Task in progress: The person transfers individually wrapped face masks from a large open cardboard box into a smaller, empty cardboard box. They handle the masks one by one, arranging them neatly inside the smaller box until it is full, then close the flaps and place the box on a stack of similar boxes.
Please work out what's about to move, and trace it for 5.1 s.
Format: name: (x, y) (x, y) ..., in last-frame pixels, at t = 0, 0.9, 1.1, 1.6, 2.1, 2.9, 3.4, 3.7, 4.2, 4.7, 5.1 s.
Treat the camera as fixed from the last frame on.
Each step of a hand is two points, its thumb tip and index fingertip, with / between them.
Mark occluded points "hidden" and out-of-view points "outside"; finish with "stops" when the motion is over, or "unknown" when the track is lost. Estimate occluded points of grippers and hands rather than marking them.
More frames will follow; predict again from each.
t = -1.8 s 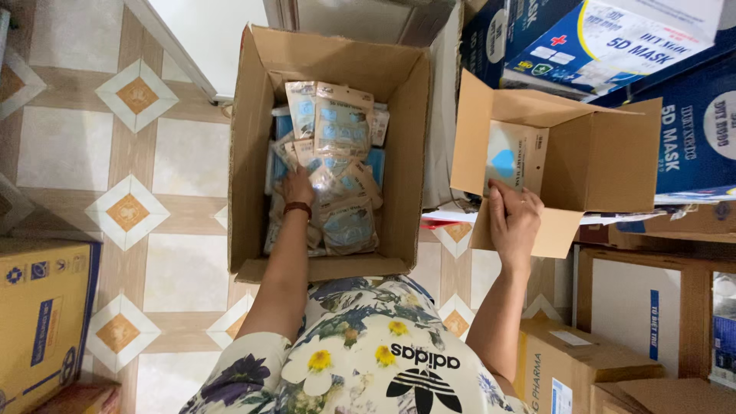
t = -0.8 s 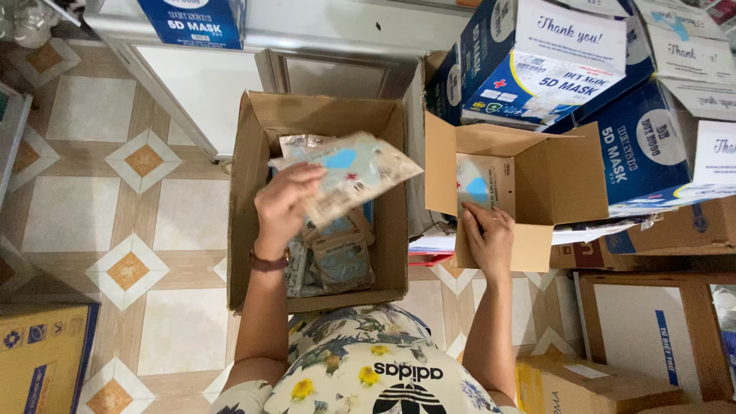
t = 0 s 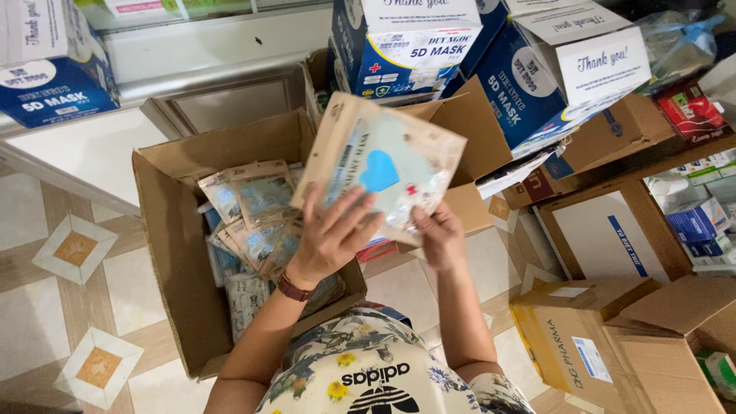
beige mask packet with blue heart: (379, 169) (422, 149) (416, 146) (409, 159) (403, 166) (396, 166) stops
beige mask packet with blue heart: (325, 289) (325, 289) (325, 289) (325, 289) (325, 289) (325, 289) (325, 289) (313, 273) (238, 207) (222, 196) (255, 238)
left hand: (372, 225)/(381, 217) (349, 209)/(345, 184) (348, 210)/(344, 185) (350, 211)/(346, 186) (353, 212)/(348, 188) (274, 199)/(269, 193) (296, 273)/(292, 265) (300, 266)/(293, 264) (235, 210)/(230, 206) (223, 211)/(204, 194) (223, 230)/(198, 193)
right hand: (419, 211)/(414, 197) (461, 164)/(454, 149) (455, 153)/(448, 141) (436, 159)/(435, 143) (412, 190)/(409, 176) (398, 191)/(397, 183) (398, 191)/(393, 183) (398, 191)/(392, 184) (388, 191)/(382, 182) (385, 195)/(386, 178) (336, 238)/(350, 189)

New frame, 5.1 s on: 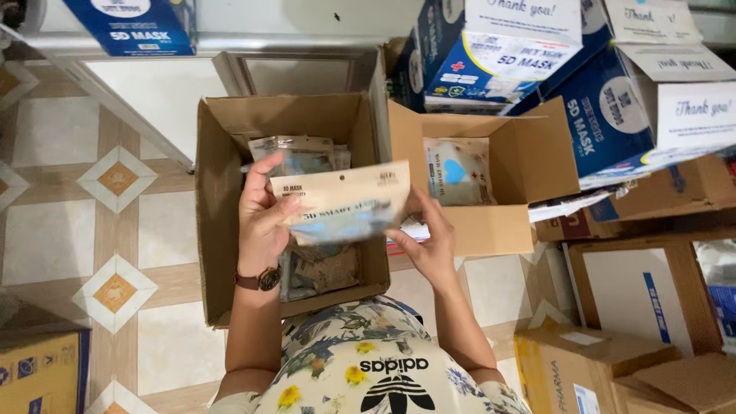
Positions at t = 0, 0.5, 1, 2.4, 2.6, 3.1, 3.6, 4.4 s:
beige mask packet with blue heart: (342, 207) (360, 230) (439, 208) (482, 167) (474, 164) (463, 177) (465, 178) (469, 166)
left hand: (294, 197)/(279, 159) (320, 211)/(318, 206) (373, 235)/(394, 195) (399, 230)/(400, 191) (389, 217)/(391, 178) (382, 221)/(381, 186) (357, 213)/(358, 188) (336, 231)/(330, 223)
right hand: (387, 233)/(412, 190) (379, 258)/(375, 244) (435, 235)/(447, 225) (498, 195)/(500, 175) (495, 188)/(488, 171) (456, 210)/(451, 189) (462, 211)/(461, 202) (455, 205)/(452, 193)

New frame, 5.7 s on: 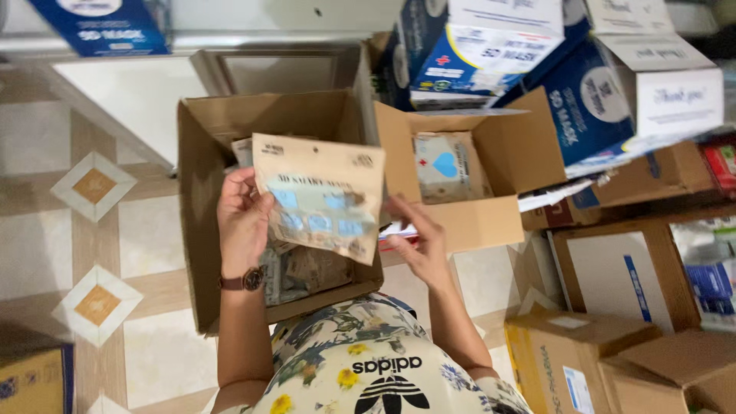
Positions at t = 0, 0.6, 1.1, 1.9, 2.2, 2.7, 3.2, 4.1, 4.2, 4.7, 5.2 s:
beige mask packet with blue heart: (319, 198) (403, 230) (506, 180) (451, 170) (454, 171) (454, 169) (449, 159) stops
beige mask packet with blue heart: (306, 174) (306, 174) (306, 174) (306, 174) (306, 174) (306, 174) (306, 174) (304, 168) (308, 168) (276, 147) (304, 151)
left hand: (270, 194)/(255, 171) (353, 214)/(355, 201) (378, 220)/(385, 193) (389, 228)/(389, 194) (387, 228)/(387, 195) (391, 228)/(394, 194) (285, 175)/(283, 168) (307, 189)/(304, 186) (310, 188)/(309, 189) (260, 171)/(251, 165) (245, 185)/(234, 172)
right hand: (388, 239)/(396, 202) (400, 258)/(400, 236) (507, 212)/(510, 185) (452, 202)/(432, 165) (444, 205)/(435, 183) (425, 199)/(426, 191) (444, 191)/(443, 189) (447, 192)/(442, 188) (445, 191)/(440, 187) (430, 185)/(430, 176) (398, 192)/(416, 163)

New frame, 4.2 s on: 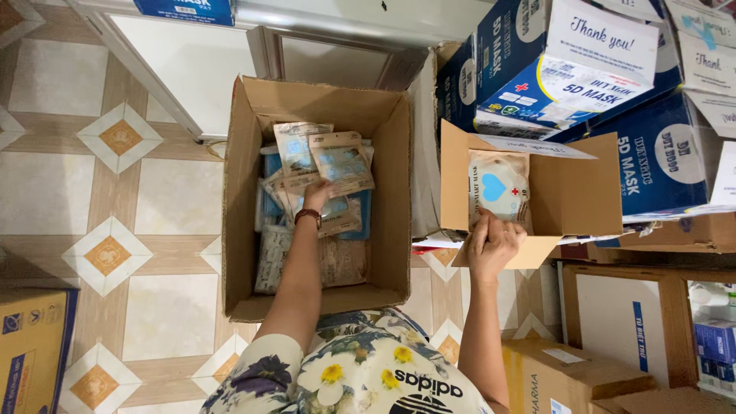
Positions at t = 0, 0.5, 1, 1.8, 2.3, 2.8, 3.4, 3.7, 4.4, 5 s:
beige mask packet with blue heart: (342, 163) (318, 140) (365, 162) (510, 277) (530, 227) (526, 187) (497, 187) (499, 190) (515, 186) (515, 186)
left hand: (336, 181)/(335, 181) (292, 158)/(284, 150) (286, 179)/(277, 164) (424, 235)/(439, 229) (441, 251)/(449, 220) (440, 248)/(444, 217) (429, 232)/(432, 207) (427, 231)/(431, 206) (343, 170)/(347, 164) (320, 218)/(296, 211)
right hand: (487, 215)/(481, 210) (475, 208)/(476, 199) (443, 213)/(470, 187) (543, 285)/(550, 279) (571, 231)/(563, 235) (562, 191)/(560, 200) (528, 194)/(549, 183) (515, 205)/(526, 193) (477, 218)/(479, 206) (479, 219)/(478, 206)

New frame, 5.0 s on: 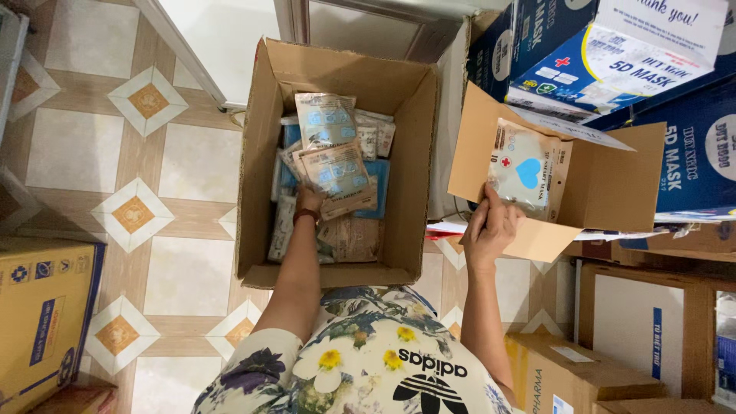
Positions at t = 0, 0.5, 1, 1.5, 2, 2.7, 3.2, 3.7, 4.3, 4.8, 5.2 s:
beige mask packet with blue heart: (336, 173) (344, 159) (350, 116) (427, 193) (480, 244) (508, 222) (534, 211) (524, 165) (508, 172) stops
left hand: (328, 190)/(305, 181) (336, 159)/(329, 163) (320, 137)/(319, 126) (383, 194)/(377, 194) (429, 227)/(428, 222) (459, 205)/(447, 208) (481, 245)/(490, 239) (444, 189)/(450, 173) (435, 195)/(439, 174) stops
right hand: (487, 200)/(488, 186) (483, 202)/(483, 190) (478, 200)/(481, 188) (472, 203)/(482, 179) (480, 238)/(490, 232) (504, 261)/(499, 234) (537, 250)/(557, 227) (548, 179)/(567, 150) (521, 196)/(541, 181) (461, 197)/(466, 168) (473, 194)/(490, 166)

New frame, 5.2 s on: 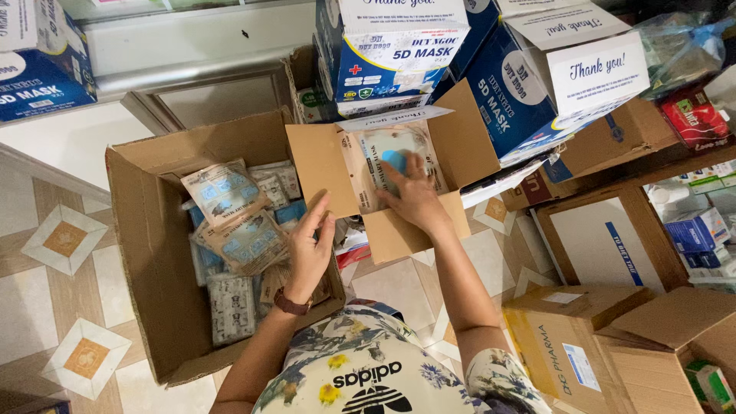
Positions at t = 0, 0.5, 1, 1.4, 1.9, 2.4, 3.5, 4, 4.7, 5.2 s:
beige mask packet with blue heart: (392, 164) (374, 163) (374, 163) (374, 163) (374, 163) (374, 163) (374, 163) (374, 163) (374, 163) hidden
beige mask packet with blue heart: (223, 192) (223, 192) (223, 192) (223, 192) (223, 192) (217, 193) (163, 214) (258, 266) (405, 192) (379, 164)
left hand: (332, 216)/(326, 195) (332, 214)/(328, 195) (327, 209)/(309, 177) (269, 205)/(254, 182) (223, 238)/(219, 232) (226, 228)/(213, 222) (105, 206)/(104, 207) (211, 215)/(212, 212) (312, 232)/(309, 205) (313, 226)/(309, 199)
right hand: (379, 195)/(382, 164) (394, 141)/(395, 101) (391, 152)/(398, 111) (405, 176)/(404, 158) (360, 220)/(354, 205) (369, 220)/(363, 208) (328, 210)/(328, 192) (315, 254)/(311, 244) (465, 205)/(453, 194) (426, 164)/(411, 156)

